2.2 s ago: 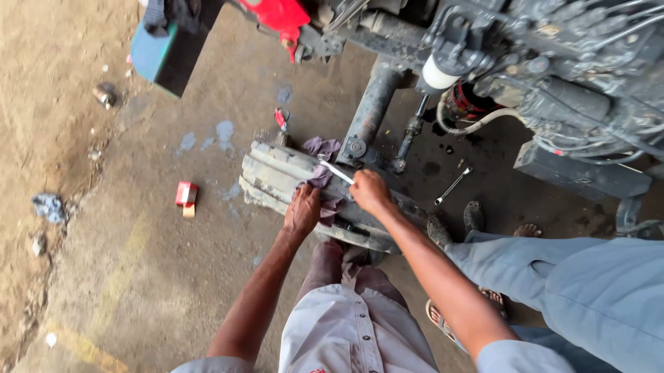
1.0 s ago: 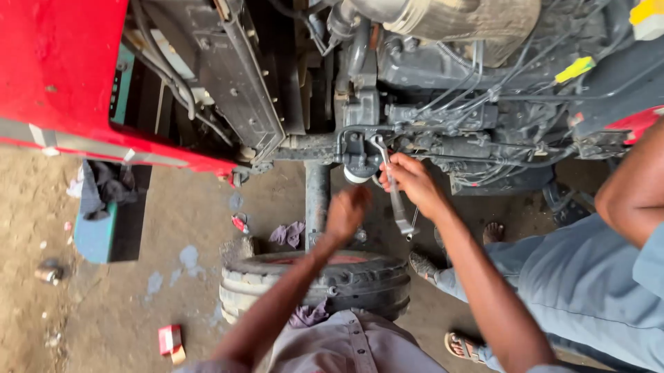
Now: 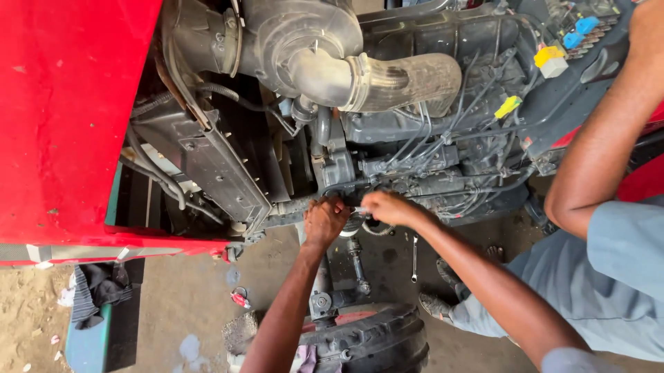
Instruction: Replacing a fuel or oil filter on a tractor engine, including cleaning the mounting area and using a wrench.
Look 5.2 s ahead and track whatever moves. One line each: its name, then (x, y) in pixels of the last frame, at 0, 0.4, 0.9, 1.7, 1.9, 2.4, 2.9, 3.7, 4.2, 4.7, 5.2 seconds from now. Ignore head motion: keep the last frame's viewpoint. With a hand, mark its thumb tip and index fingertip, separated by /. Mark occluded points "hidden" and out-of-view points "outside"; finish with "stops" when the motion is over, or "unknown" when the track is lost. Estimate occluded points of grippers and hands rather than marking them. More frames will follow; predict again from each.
long silver ring wrench: (384, 209) (382, 224) (384, 206) (383, 234) (383, 246) (397, 204) (400, 246) (402, 210) (401, 230) (396, 208) (396, 208)
left hand: (345, 209)/(340, 207) (349, 203)/(343, 203) (348, 213)/(343, 207) (348, 216)/(344, 217) (351, 215)/(346, 217) (352, 216)/(345, 216) (354, 218)/(350, 220) (355, 213)/(345, 215) stops
right hand: (367, 209)/(365, 213) (361, 213)/(362, 211) (360, 208)/(356, 205) (364, 232)/(367, 243) (367, 232)/(366, 241) (365, 216)/(371, 216) (365, 228)/(370, 227) (371, 217)/(370, 214) (373, 222)/(378, 223) (372, 205)/(381, 208) (383, 214)/(382, 211)

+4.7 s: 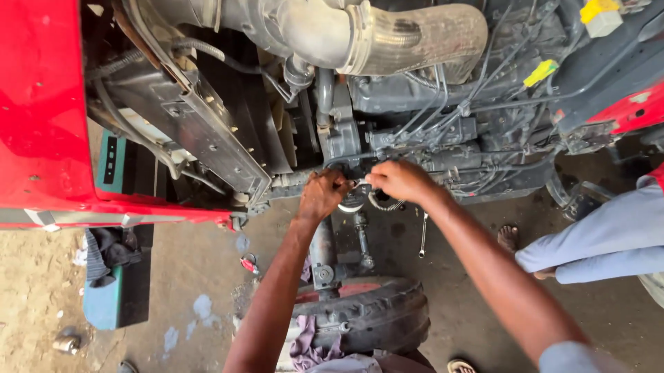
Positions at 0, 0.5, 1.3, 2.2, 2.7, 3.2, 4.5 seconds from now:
long silver ring wrench: (396, 179) (396, 179) (398, 187) (398, 174) (396, 167) (398, 181) (392, 164)
left hand: (352, 184)/(341, 185) (347, 184)/(342, 182) (335, 183)/(340, 173) (346, 182)/(345, 182) (340, 179)/(341, 175) (343, 180)/(342, 178) (338, 184)/(339, 179)
right hand: (369, 175)/(379, 179) (380, 185)/(379, 181) (409, 206)/(412, 187) (413, 166)/(399, 169) (411, 180)/(412, 162) (414, 194)/(414, 181) (405, 175)/(405, 158)

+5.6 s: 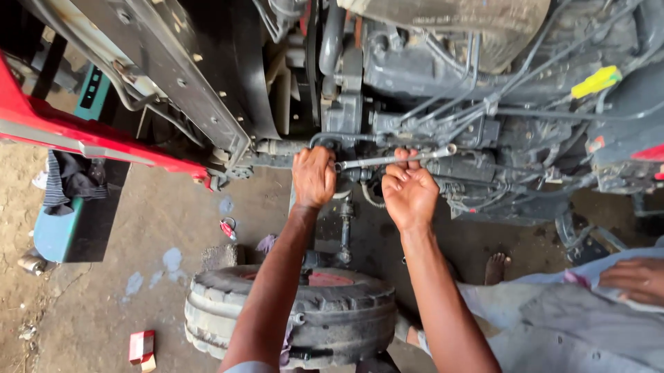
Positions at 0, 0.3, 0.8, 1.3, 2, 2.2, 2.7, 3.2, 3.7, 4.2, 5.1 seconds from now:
long silver ring wrench: (395, 159) (395, 159) (394, 164) (397, 165) (395, 166) (395, 167) (396, 173) (395, 174) (395, 177) (395, 177) (401, 185)
right hand: (410, 171)/(414, 155) (409, 173)/(412, 152) (409, 190)/(413, 165) (423, 160)/(407, 161) (414, 171)/(413, 163) (410, 187)/(415, 167) (407, 194)/(413, 169) (408, 194)/(414, 166) (419, 173)/(402, 175) (417, 174)/(408, 171) (417, 213)/(425, 193)

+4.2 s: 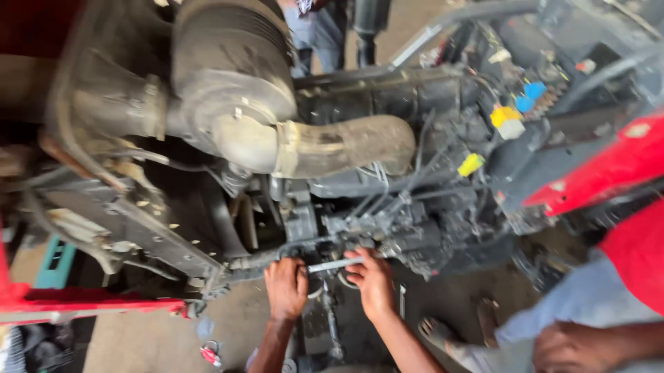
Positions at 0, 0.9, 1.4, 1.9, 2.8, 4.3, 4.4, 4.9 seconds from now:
long silver ring wrench: (351, 261) (355, 268) (357, 266) (352, 246) (346, 248) stops
right hand: (369, 253)/(362, 252) (375, 290)/(377, 270) (370, 261)/(358, 261) (363, 233)/(350, 244) (359, 245)/(359, 237) (340, 259)/(346, 256) (329, 262)/(334, 252) (326, 266)/(343, 255)

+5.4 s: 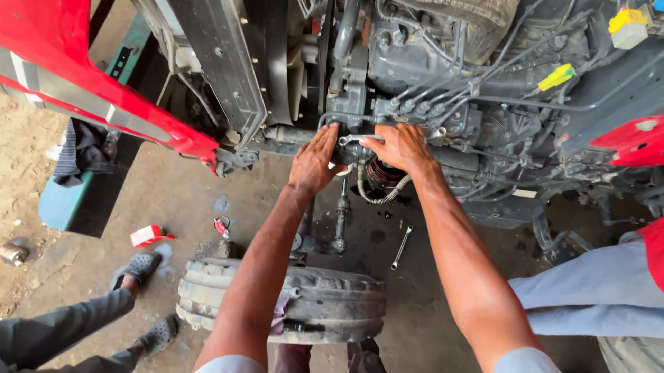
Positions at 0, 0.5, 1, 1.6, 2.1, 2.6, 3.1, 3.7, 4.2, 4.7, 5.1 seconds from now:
long silver ring wrench: (392, 137) (393, 141) (397, 148) (389, 130) (392, 153) (401, 150) (400, 157) (406, 157) (399, 131) stops
left hand: (345, 170)/(334, 123) (344, 170)/(332, 123) (347, 168)/(336, 125) (339, 135)/(338, 134) (342, 139)/(342, 137) (337, 143)/(343, 132) (336, 149)/(342, 143) (351, 140)/(347, 143) (343, 142)/(342, 137) (345, 142)/(343, 141) (348, 140)/(345, 142)
right hand: (362, 144)/(381, 142) (362, 148)/(379, 136) (363, 146)/(384, 144) (367, 132)/(375, 136) (421, 158)/(416, 149) (420, 170)/(427, 153) (415, 180)/(424, 160) (429, 159)/(416, 157) (422, 123)/(412, 121) (420, 122)/(417, 120) (424, 122)/(422, 120)

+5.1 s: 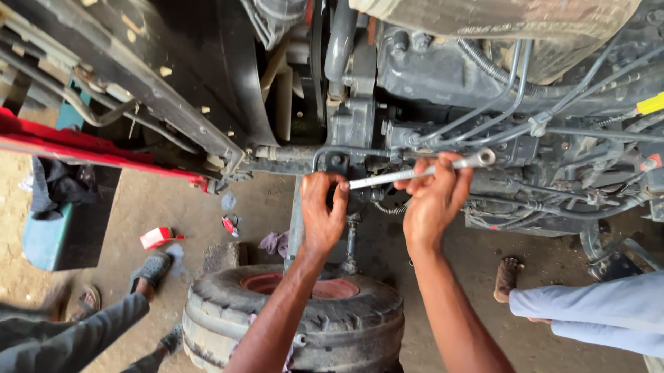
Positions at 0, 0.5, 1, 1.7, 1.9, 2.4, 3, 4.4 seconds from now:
long silver ring wrench: (417, 173) (412, 205) (414, 215) (414, 211) (413, 210) (418, 195) (414, 187) (429, 252)
purple rag: (289, 357) (289, 357) (289, 357) (289, 357) (289, 357) (289, 357) (289, 357) (260, 358)
left hand: (345, 184)/(341, 184) (339, 188)/(341, 182) (333, 205)/(341, 187) (341, 187)/(343, 183) (349, 187)/(343, 188) (345, 192)/(344, 187) (334, 195)/(341, 180) (297, 350)/(268, 328)
right hand: (445, 160)/(442, 156) (443, 208)/(445, 199) (439, 248)/(454, 227) (447, 239)/(448, 227) (447, 215)/(427, 207) (453, 189)/(436, 186) (443, 202)/(451, 181) (438, 222)/(437, 213)

